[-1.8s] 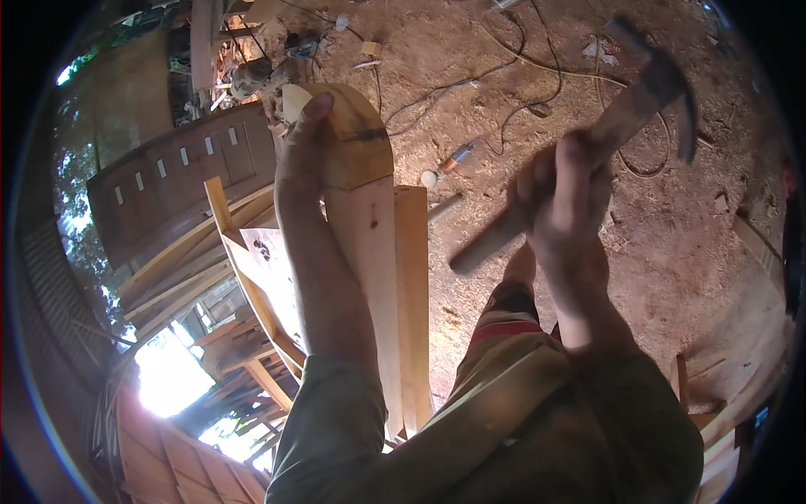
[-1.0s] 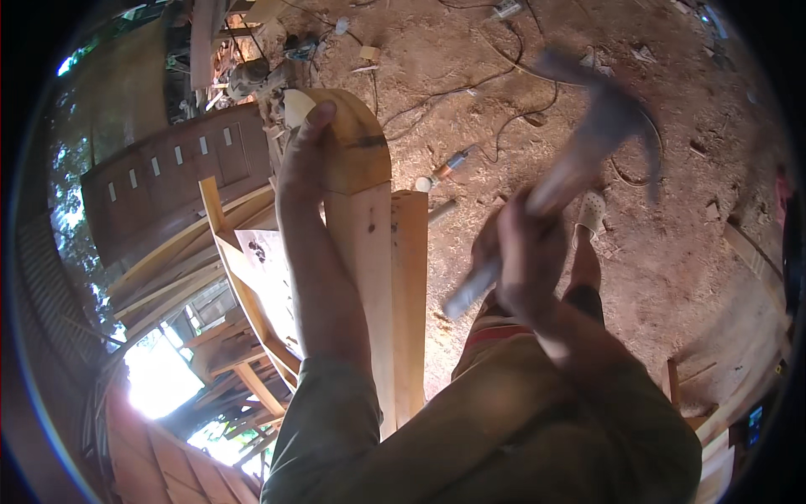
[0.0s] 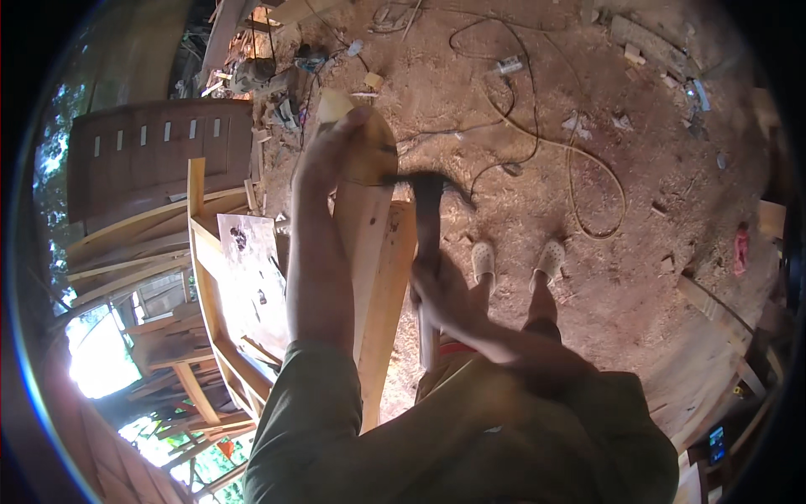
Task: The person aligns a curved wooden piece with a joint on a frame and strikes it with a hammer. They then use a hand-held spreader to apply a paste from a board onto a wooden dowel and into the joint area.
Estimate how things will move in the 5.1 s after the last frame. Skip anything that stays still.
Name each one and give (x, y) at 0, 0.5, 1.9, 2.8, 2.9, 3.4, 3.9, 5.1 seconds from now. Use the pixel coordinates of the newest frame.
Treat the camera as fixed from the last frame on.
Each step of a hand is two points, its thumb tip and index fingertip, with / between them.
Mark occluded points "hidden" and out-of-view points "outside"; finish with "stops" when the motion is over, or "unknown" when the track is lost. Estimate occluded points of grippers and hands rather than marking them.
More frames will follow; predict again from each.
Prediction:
claw hammer: (428, 246) (474, 114) (520, 218) (532, 199) (479, 205) (645, 270) (637, 364) (595, 161)
long wooden beam with curved end: (361, 252) (365, 246) (360, 257) (360, 257) (361, 252) (398, 244) (396, 268) (353, 340)
left hand: (363, 108)/(368, 121) (372, 115)/(374, 136) (362, 133)/(366, 146) (351, 129)/(361, 137) (357, 127)/(361, 134) (410, 142)/(412, 127) (408, 205)/(403, 204) (364, 365)/(347, 342)
right hand: (429, 261)/(428, 267) (460, 81)/(461, 114) (515, 217)/(495, 232) (529, 188)/(503, 208) (467, 203)/(449, 220) (631, 260)/(634, 270) (624, 362)/(624, 368) (573, 146)/(581, 160)

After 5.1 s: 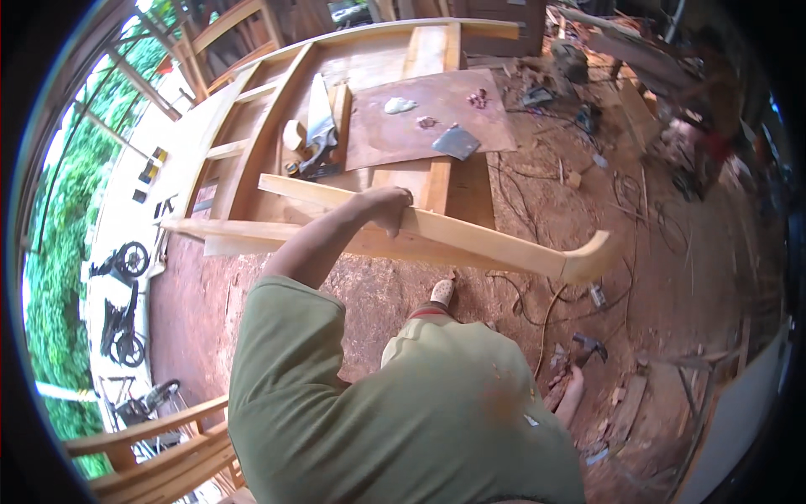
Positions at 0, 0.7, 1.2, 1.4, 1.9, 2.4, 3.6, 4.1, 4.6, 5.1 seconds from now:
claw hammer: (568, 374) (594, 358) (615, 322) (611, 304) (495, 223) (488, 219) (230, 156) (257, 165) (244, 157) (249, 154)
long wooden beam with curved end: (416, 220) (336, 165) (188, 223) (215, 222) (282, 213) (293, 221) (293, 232) stops
left hand: (390, 232)/(404, 211) (309, 214)/(297, 188) (158, 199)/(155, 186) (187, 206)/(188, 207) (268, 195)/(266, 207) (276, 198)/(268, 208) (250, 153)/(250, 151) (267, 156)/(261, 157) (265, 138)/(260, 139) (285, 159)/(284, 163)
right hand: (575, 359)/(566, 365) (609, 338)/(601, 345) (634, 305)/(622, 312) (618, 283)/(613, 290) (477, 236)/(491, 224) (474, 234)/(484, 224) (379, 195)/(387, 188) (386, 206)/(395, 200) (393, 202)/(395, 207) (384, 202)/(388, 211)

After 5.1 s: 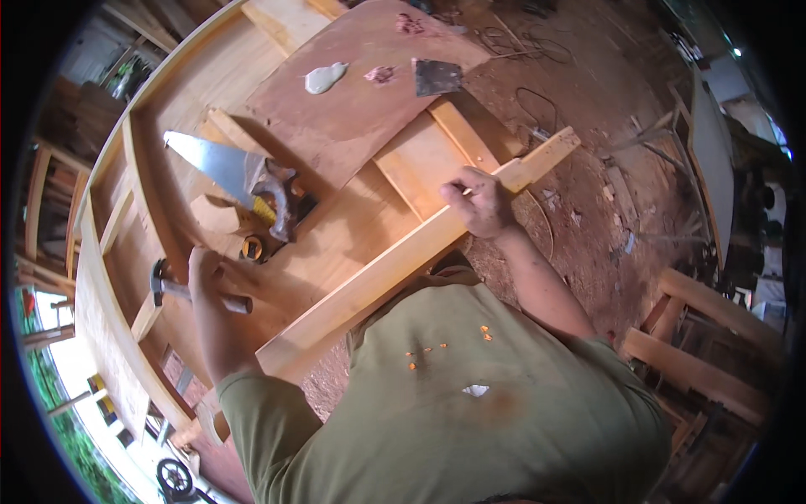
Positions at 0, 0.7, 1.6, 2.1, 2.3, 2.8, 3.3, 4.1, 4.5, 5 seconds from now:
long wooden beam with curved end: (365, 287) (390, 266) (442, 231) (372, 295) (364, 289) stops
wooden dowel: (220, 258) (225, 209) (425, 153) (395, 217) (412, 213) (327, 113) (312, 117) (319, 131) (321, 131) (312, 120)
flat metal spreader: (437, 77) (437, 77) (437, 77) (437, 77) (437, 77) (418, 81) (434, 64) (378, 72) (371, 77) (507, 82)
left hand: (213, 255)/(215, 260) (204, 222)/(217, 213) (424, 201)/(421, 206) (426, 240)/(426, 252) (400, 211)/(417, 214) (317, 113)/(323, 122) (315, 108)/(315, 119) (331, 113)/(328, 132) (334, 116)/(331, 130) (314, 114)/(315, 126)
right hand: (444, 186)/(450, 192) (515, 194)/(508, 170) (496, 139)/(477, 150) (515, 179)/(494, 171) (520, 123)/(519, 129) (429, 90)/(448, 72) (436, 60)/(425, 58) (391, 68)/(379, 71) (376, 80)/(379, 81) (512, 91)/(491, 87)

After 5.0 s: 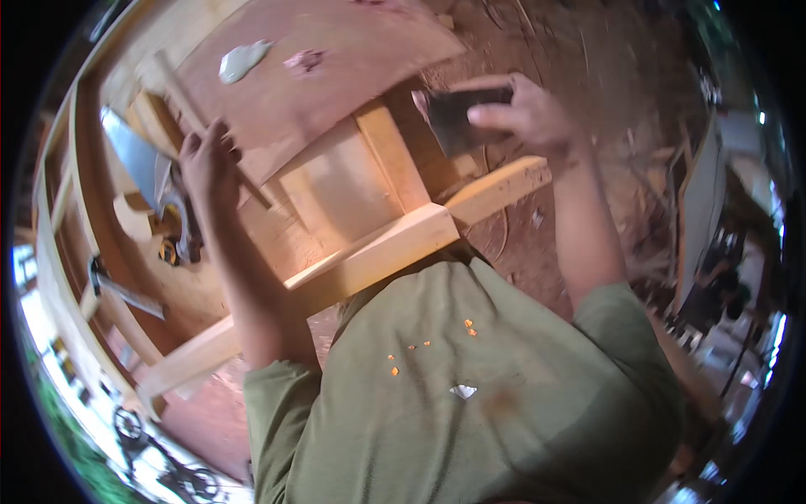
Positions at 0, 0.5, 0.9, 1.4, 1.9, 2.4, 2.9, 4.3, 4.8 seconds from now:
long wooden beam with curved end: (309, 290) (335, 274) (330, 279) (334, 276) (379, 258) (391, 255) (363, 264) (358, 263) (354, 263)
wooden dowel: (208, 132) (260, 198) (268, 212) (269, 215) (339, 168) (403, 165) (377, 200) (367, 196) (362, 198)
flat metal spreader: (463, 116) (464, 234) (460, 237) (456, 248) (475, 236) (484, 240) (465, 241) (449, 232) (457, 236)
left hand: (221, 112)/(223, 125) (280, 247)/(278, 252) (291, 261)/(289, 275) (295, 267)/(297, 273) (360, 234)/(356, 236) (421, 224)/(412, 224) (405, 275)/(385, 248) (394, 264)/(379, 236) (394, 266)/(375, 242)
right hand: (475, 120)/(450, 103) (477, 241)/(464, 229) (476, 242)/(459, 233) (471, 248)/(458, 232) (491, 244)/(479, 235) (498, 243)/(483, 232) (481, 245)/(467, 232) (470, 240)/(454, 224) (482, 245)/(465, 237)

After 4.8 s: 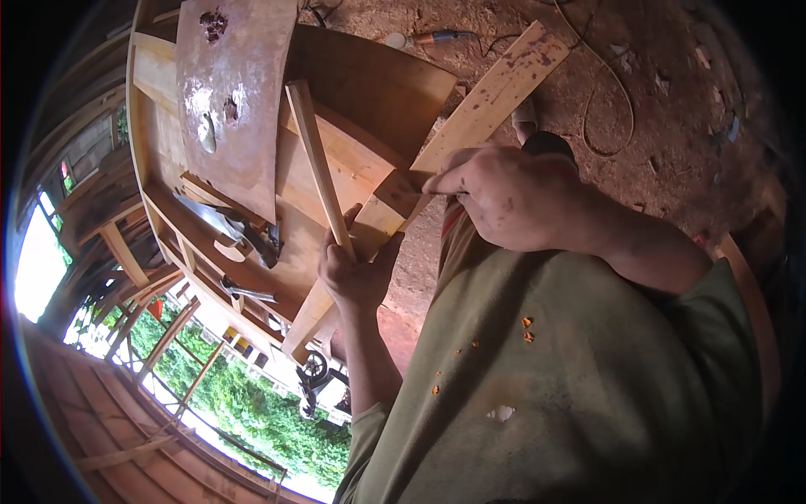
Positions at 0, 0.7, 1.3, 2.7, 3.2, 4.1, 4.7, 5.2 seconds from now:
wooden dowel: (327, 192) (334, 187) (323, 191) (303, 202) (311, 199) (313, 201) (279, 240) (223, 278)
flat metal spreader: (435, 192) (425, 208) (417, 222) (458, 210) (451, 202) (427, 192) (472, 192) (342, 135)
left hand: (395, 235)/(358, 224) (396, 232)/(359, 221) (397, 237)/(357, 216) (391, 240)/(354, 216) (389, 237)/(352, 214) (389, 235)/(352, 217) (299, 254)/(315, 234) (218, 279)/(222, 270)
right hand: (462, 198)/(439, 194) (458, 226)/(454, 210) (420, 237)/(412, 179) (472, 204)/(470, 177) (441, 186)/(457, 183) (443, 201)/(412, 189) (486, 196)/(459, 178) (336, 132)/(320, 123)

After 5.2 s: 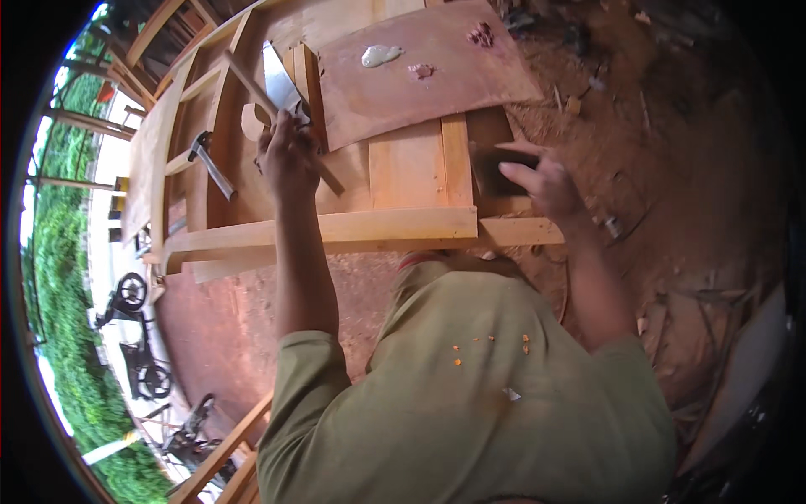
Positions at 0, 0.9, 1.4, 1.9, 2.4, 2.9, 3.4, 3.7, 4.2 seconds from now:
long wooden beam with curved end: (321, 232) (294, 247) (274, 243) (262, 248) stops
wooden dowel: (285, 122) (196, 247) (194, 249) (172, 219) (365, 102) (327, 102) (333, 100) (333, 96) (354, 86)
flat metal spreader: (501, 170) (461, 79) (468, 77) (450, 73) (434, 74) (410, 138) (394, 135) (406, 134) (422, 111)
left hand: (283, 117)/(294, 118) (209, 233)/(216, 249) (213, 231)/(210, 251) (182, 203)/(185, 209) (368, 114)/(356, 119) (337, 97)/(337, 111) (341, 94)/(342, 106) (341, 93)/(337, 105) (373, 100)/(364, 105)
right hand: (507, 167)/(496, 153) (459, 84)/(454, 74) (468, 84)/(462, 72) (460, 77)/(450, 72) (432, 75)/(434, 72) (410, 139)/(403, 124) (394, 143)/(383, 127) (416, 135)/(412, 130) (436, 106)/(430, 99)

